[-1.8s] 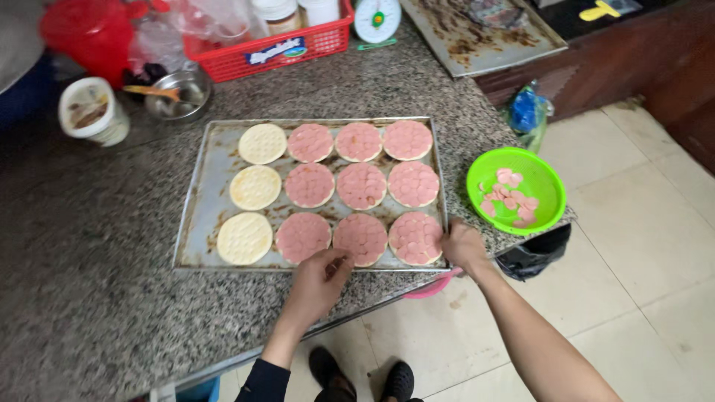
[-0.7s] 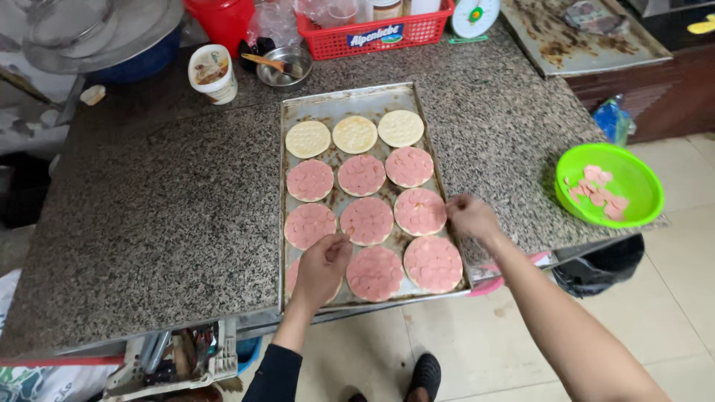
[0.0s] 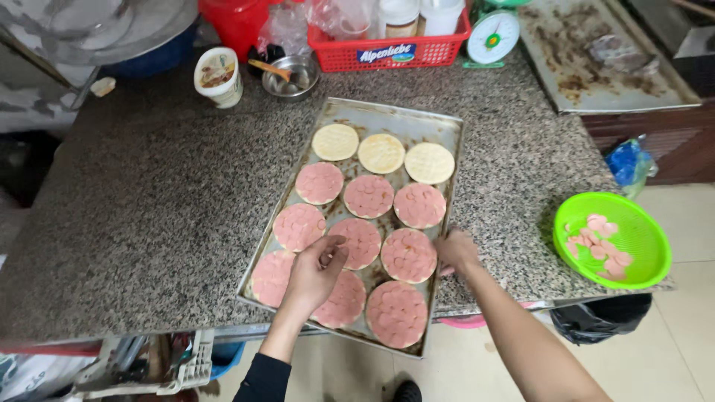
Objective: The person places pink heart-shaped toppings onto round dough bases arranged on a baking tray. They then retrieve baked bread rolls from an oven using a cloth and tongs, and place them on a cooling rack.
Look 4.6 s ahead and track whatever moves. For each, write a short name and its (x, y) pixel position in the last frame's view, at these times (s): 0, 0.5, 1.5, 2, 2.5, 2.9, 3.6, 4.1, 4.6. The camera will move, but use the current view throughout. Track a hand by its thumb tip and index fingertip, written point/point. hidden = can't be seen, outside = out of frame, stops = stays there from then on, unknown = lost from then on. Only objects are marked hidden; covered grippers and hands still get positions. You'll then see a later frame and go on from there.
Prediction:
baking tray with round dough bases: (360, 218) (388, 197) (387, 201) (393, 202) (384, 198) stops
handful of pink slices: (594, 240) (594, 240) (594, 240) (594, 240) (594, 240) (590, 242) (587, 194) (523, 176) (516, 159)
left hand: (345, 251)/(343, 240) (321, 234)/(324, 220) (377, 232)/(380, 221) (447, 235)/(446, 225) (494, 222)/(496, 212) (508, 192)/(511, 190) (538, 192)/(540, 186) (510, 175)/(505, 172) (478, 148)/(475, 150)
right hand: (439, 239)/(444, 242) (394, 269)/(385, 269) (501, 273)/(512, 277) (502, 289)/(502, 300) (606, 271)/(613, 268) (582, 262)/(597, 252) (581, 213)/(571, 210) (512, 189)/(502, 194) (518, 177)/(506, 177)

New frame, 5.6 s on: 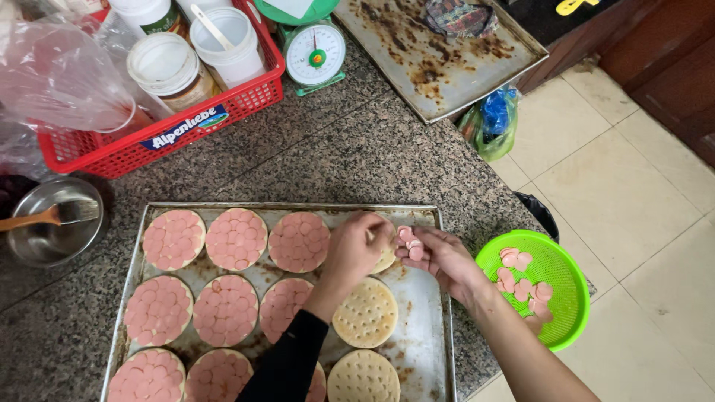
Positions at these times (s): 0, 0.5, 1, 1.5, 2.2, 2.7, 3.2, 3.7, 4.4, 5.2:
handful of pink slices: (411, 243) (401, 257) (405, 245) (412, 249) (415, 250) (413, 254) (398, 264) (410, 260) (399, 261) (416, 266)
pink slice: hidden hidden (392, 244) (383, 237) (373, 229) stops
left hand: (386, 228)/(381, 226) (392, 245)/(387, 241) (385, 250)/(387, 239) (356, 231)/(350, 234) (370, 229)/(368, 229) (369, 224)/(359, 228) (375, 243)/(368, 241) (369, 238)/(363, 243) (387, 250)/(381, 249) (368, 253)/(357, 258)
right hand: (418, 230)/(403, 232) (404, 234)/(392, 240) (404, 237)/(399, 231) (411, 236)/(403, 237) (415, 238)/(406, 240) (413, 242)/(403, 243) (397, 248)/(388, 245) (411, 254)/(403, 244) (405, 246)/(392, 246) (419, 254)/(410, 246)

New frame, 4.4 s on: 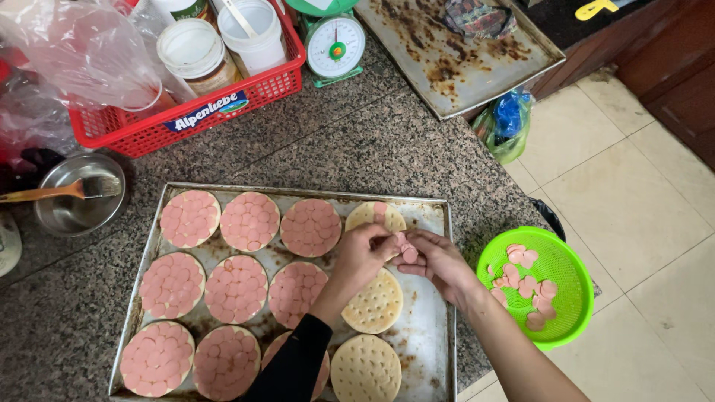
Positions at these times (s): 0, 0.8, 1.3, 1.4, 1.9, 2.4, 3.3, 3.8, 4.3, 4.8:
handful of pink slices: (407, 250) (424, 254) hidden hidden hidden hidden hidden hidden hidden hidden
left hand: (395, 239)/(389, 238) (376, 242)/(365, 246) (415, 240)/(409, 238) (441, 245)/(435, 240) outside outside unknown
right hand: (413, 237)/(400, 236) (427, 245)/(418, 237) (577, 254)/(536, 259) (597, 266)/(547, 264) outside unknown

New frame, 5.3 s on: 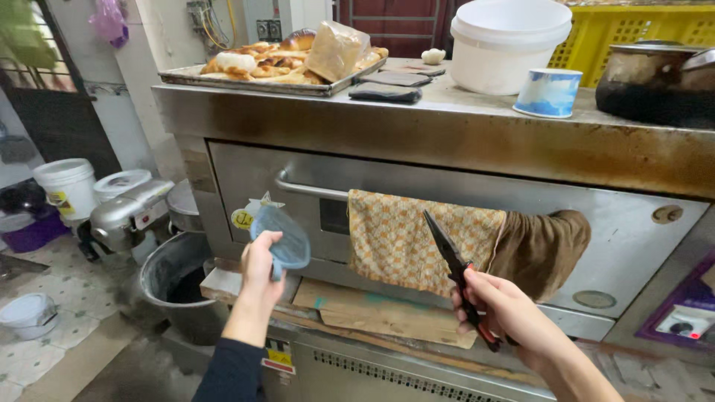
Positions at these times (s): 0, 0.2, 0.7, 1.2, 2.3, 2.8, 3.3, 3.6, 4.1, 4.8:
red and black pliers: (460, 276) (466, 275) (508, 279) (498, 297) (519, 258) (498, 250) (477, 301) (487, 394) (568, 376) (562, 288)
blue pot holder: (279, 238) (314, 214) (342, 213) (343, 317) (355, 260) (346, 264) (304, 302) (318, 370) (336, 358) (296, 375)
steel oven door: (425, 240) (394, 227) (400, 223) (432, 274) (314, 252) stops
baking tray with two bread rolls: hidden hidden hidden (489, 194) (489, 194) (469, 194) (458, 221) (493, 298) (433, 297) (444, 316)
left hand: (275, 234)/(282, 225) (297, 201)/(300, 198) (323, 213)/(330, 198) (328, 302)/(335, 295) (357, 252)/(370, 250) (350, 252)/(361, 250) (303, 302)/(300, 289) (313, 372)/(322, 360) (353, 386)/(329, 371) (318, 382)/(310, 371)
right hand: (471, 270)/(462, 297) (483, 269)/(479, 304) (533, 286)/(530, 317) (518, 299)/(517, 327) (514, 245)/(524, 262) (493, 249)/(505, 259) (461, 290)/(482, 307) (460, 365)/(493, 393) (541, 347)/(562, 400) (538, 276)/(575, 301)

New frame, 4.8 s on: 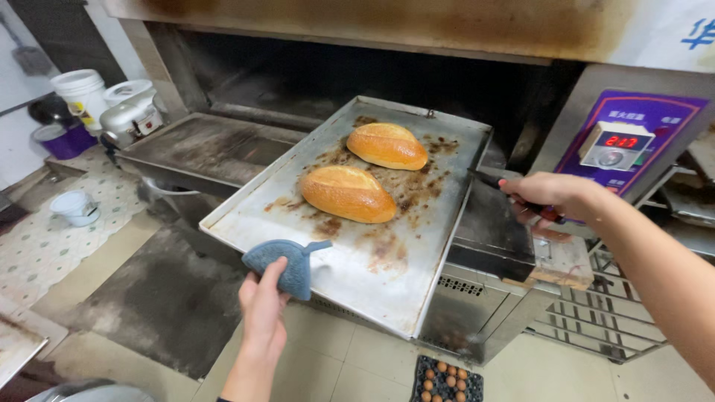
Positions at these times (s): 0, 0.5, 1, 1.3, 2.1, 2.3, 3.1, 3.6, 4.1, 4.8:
red and black pliers: (508, 189) (512, 198) (530, 264) (597, 352) outside outside outside (661, 285) (709, 322) (707, 312)
blue pot holder: (279, 265) (252, 279) (198, 349) outside outside outside (524, 364) (519, 353) (517, 282) (546, 283)
baking tray with two bread rolls: (363, 195) (354, 218) (297, 350) outside outside outside outside (617, 263) (580, 231) (632, 222)
left hand: (282, 260)/(279, 254) (249, 275)/(255, 273) (193, 348)/(198, 331) outside/(142, 394) outside outside (537, 363)/(530, 353) (523, 351)/(518, 348) (518, 280)/(515, 279) (545, 279)/(545, 281)
right hand: (501, 184)/(528, 205) (502, 198)/(525, 216) (517, 258)/(555, 288) (586, 347)/(622, 393) outside outside outside (657, 286)/(655, 297) (712, 325)/(706, 340) (712, 317)/(706, 333)

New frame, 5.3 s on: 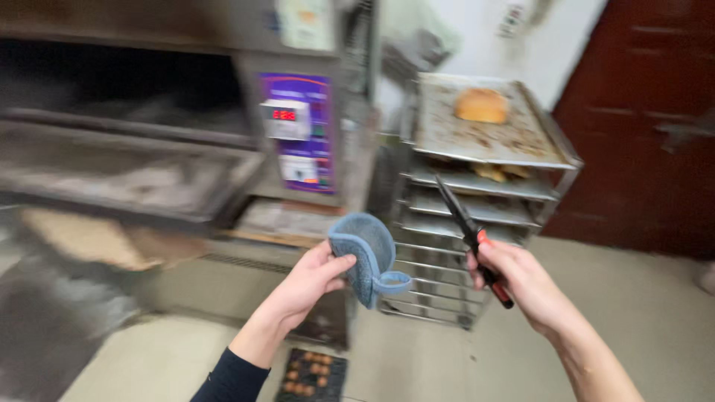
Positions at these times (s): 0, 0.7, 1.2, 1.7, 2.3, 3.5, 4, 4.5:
red and black pliers: (476, 238) (144, 145) (91, 32) outside outside hidden hidden hidden
blue pot holder: (363, 252) outside outside outside outside hidden hidden hidden
left hand: (350, 258)/(359, 246) outside outside outside outside outside outside outside
right hand: (484, 246)/(472, 268) (146, 149)/(162, 181) (92, 45)/(128, 75) outside outside outside outside outside

